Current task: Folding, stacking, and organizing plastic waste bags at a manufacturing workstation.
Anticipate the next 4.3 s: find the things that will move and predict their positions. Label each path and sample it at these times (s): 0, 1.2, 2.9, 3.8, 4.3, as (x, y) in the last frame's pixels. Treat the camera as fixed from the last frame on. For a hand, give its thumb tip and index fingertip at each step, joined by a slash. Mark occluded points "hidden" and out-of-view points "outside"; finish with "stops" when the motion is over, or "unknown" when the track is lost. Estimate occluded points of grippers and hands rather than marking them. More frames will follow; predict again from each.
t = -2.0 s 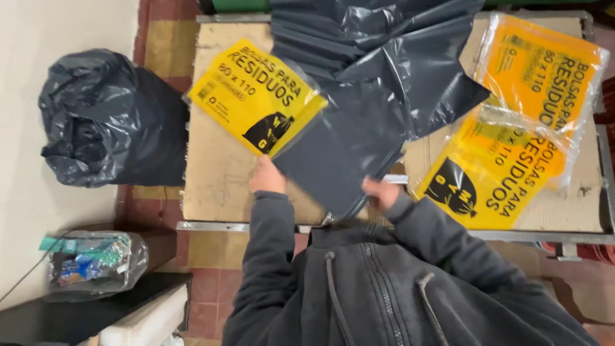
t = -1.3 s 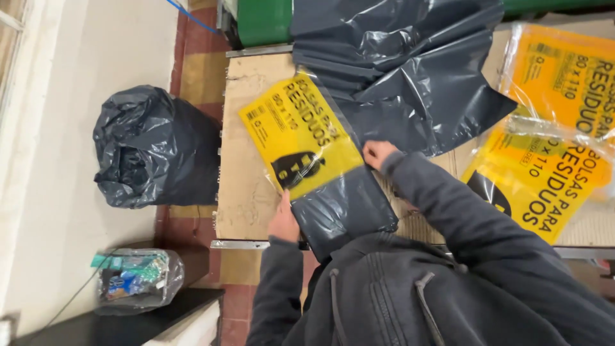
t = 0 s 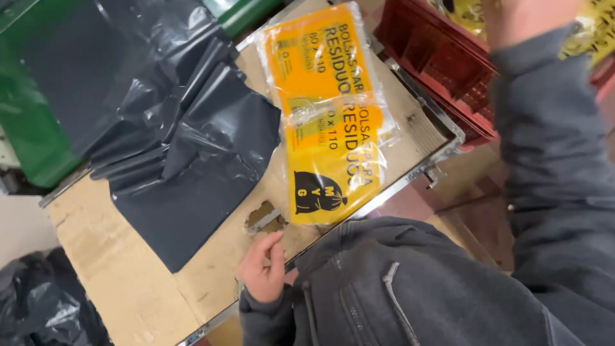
stack of black waste bags: (159, 120) (173, 131) (126, 291) (186, 160) (187, 207)
left hand: (276, 244)/(276, 236) (201, 301)/(200, 296) outside (155, 269)/(149, 272) (166, 290)/(150, 290)

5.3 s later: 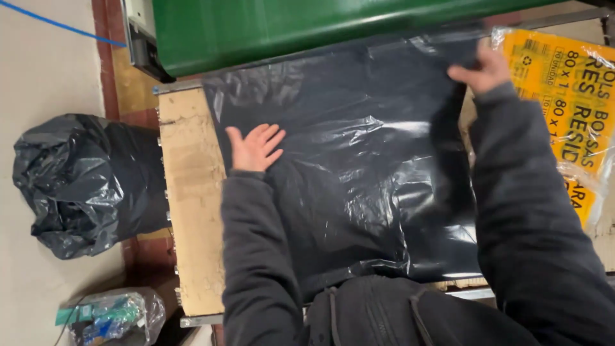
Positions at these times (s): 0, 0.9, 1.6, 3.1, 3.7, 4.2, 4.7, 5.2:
stack of black waste bags: (351, 159) (357, 194) (357, 206) (378, 195) (423, 206) (568, 294) outside (545, 265)
yellow printed packaging sleeve: (572, 183) (572, 183) (572, 183) (572, 183) (572, 183) (572, 183) (579, 190) outside
left hand: (232, 126)/(269, 123) (223, 130)/(216, 119) (246, 241)/(244, 239) (317, 206)/(328, 218) (391, 190)/(382, 181) (550, 231)/(558, 229) (525, 205)/(521, 201) (500, 306)/(503, 301)
right hand: (447, 74)/(455, 60) (425, 91)/(428, 80) (484, 187)/(481, 182) (399, 225)/(386, 227) (453, 215)/(461, 190) outside outside (608, 283)/(605, 270)

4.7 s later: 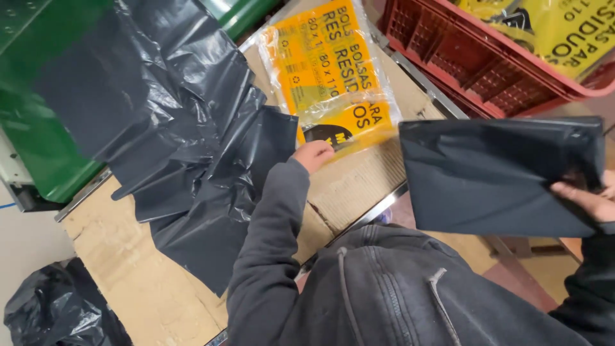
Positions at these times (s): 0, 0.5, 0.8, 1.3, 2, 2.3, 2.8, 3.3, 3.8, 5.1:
stack of black waste bags: (500, 177) (343, 194) (229, 238) (193, 228) (235, 238) (234, 242) (235, 240) (203, 249) (220, 261) (208, 272)
yellow printed packaging sleeve: (348, 123) (247, 187) (93, 309) (84, 277) (99, 287) (107, 281) (111, 290) (112, 288) (127, 277) (111, 296)
left hand: (330, 155)/(329, 153) (222, 258)/(223, 254) outside/(185, 345) (178, 310)/(175, 309) (170, 279)/(167, 281) (165, 278)/(164, 283) (170, 280)/(163, 279) (177, 306)/(164, 309) (184, 312)/(161, 312) (163, 284)/(142, 281)
right hand: (556, 187)/(559, 180) (379, 183)/(377, 173) (241, 215)/(242, 210) (188, 218)/(188, 210) (257, 218)/(252, 208) (255, 222)/(253, 219) (254, 218)/(252, 216) (244, 252)/(241, 245) (174, 218)/(176, 209) (173, 233)/(169, 221)

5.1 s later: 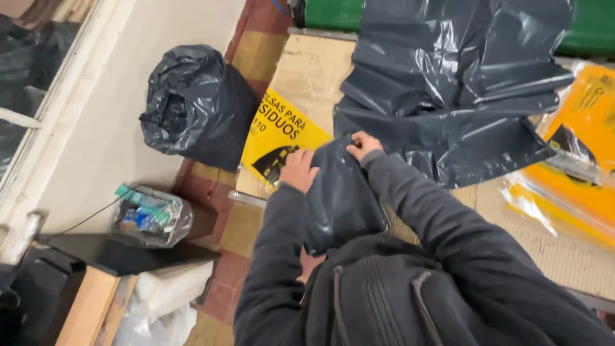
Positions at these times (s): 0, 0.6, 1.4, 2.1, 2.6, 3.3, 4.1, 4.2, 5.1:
stack of black waste bags: (341, 197) (344, 196) (322, 180) (444, 263) hidden hidden hidden hidden hidden
yellow printed packaging sleeve: (283, 139) (283, 144) (318, 174) (443, 261) hidden hidden hidden hidden hidden
stack of black waste bags: (452, 86) (452, 86) (452, 86) (452, 86) (452, 86) (458, 117) (472, 171) (465, 178) (461, 117)
left hand: (317, 171)/(311, 153) (336, 145)/(335, 142) (303, 253)/(306, 244) (397, 254)/(391, 249) (490, 217)/(491, 196) (381, 215)/(383, 210) (390, 215)/(395, 214) (363, 212)/(368, 212) (369, 72)/(369, 50)
right hand: (347, 147)/(353, 138) (343, 151)/(339, 143) (381, 215)/(381, 211) (465, 279)/(468, 256) unknown

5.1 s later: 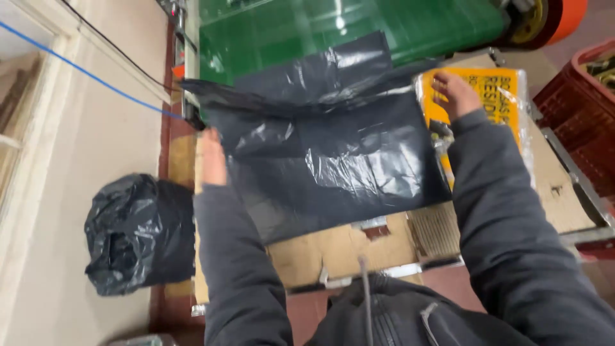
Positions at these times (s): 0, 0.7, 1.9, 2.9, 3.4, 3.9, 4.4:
stack of black waste bags: (322, 144) (328, 145) (333, 183) (343, 206) (342, 208) (340, 202) (349, 209)
left hand: (210, 151)/(208, 134) (249, 232)/(246, 234) (320, 161)/(312, 148) (254, 175)/(241, 163) (253, 166)/(250, 161) (227, 199)/(227, 195) (260, 257)/(252, 261)
right hand: (450, 89)/(442, 80) (429, 182)/(434, 183) (378, 104)/(394, 98) (393, 137)/(390, 123) (391, 135)/(391, 123) (424, 163)/(421, 156) (435, 205)/(446, 193)

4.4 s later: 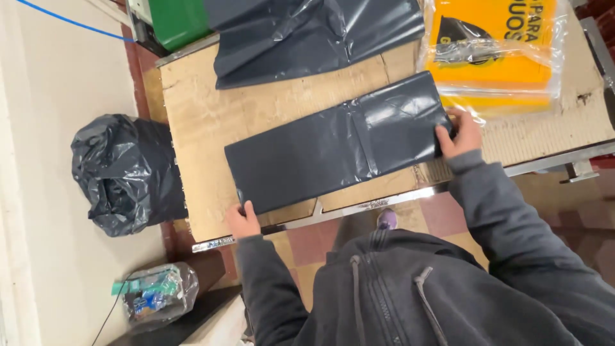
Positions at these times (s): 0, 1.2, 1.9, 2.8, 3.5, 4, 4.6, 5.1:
stack of black waste bags: (338, 142) (350, 150) (370, 135) (431, 167) (438, 155) (313, 143) (411, 128) (371, 181)
yellow printed packaging sleeve: (495, 38) (495, 38) (495, 38) outside (481, 106) (315, 141) (244, 121) (237, 132)
left hand: (247, 203)/(241, 208) (292, 211)/(290, 209) (324, 137)/(317, 139) (465, 60)/(479, 51) (430, 116)/(428, 116) (289, 203)/(292, 192) (294, 166)/(286, 163) (287, 160)/(279, 155)
right hand: (437, 131)/(450, 115) (315, 208)/(310, 177) (393, 167)/(391, 159) (460, 168)/(455, 161) (483, 146)/(475, 136) (351, 110)/(348, 101) (445, 142)/(447, 129) (405, 177)/(399, 169)

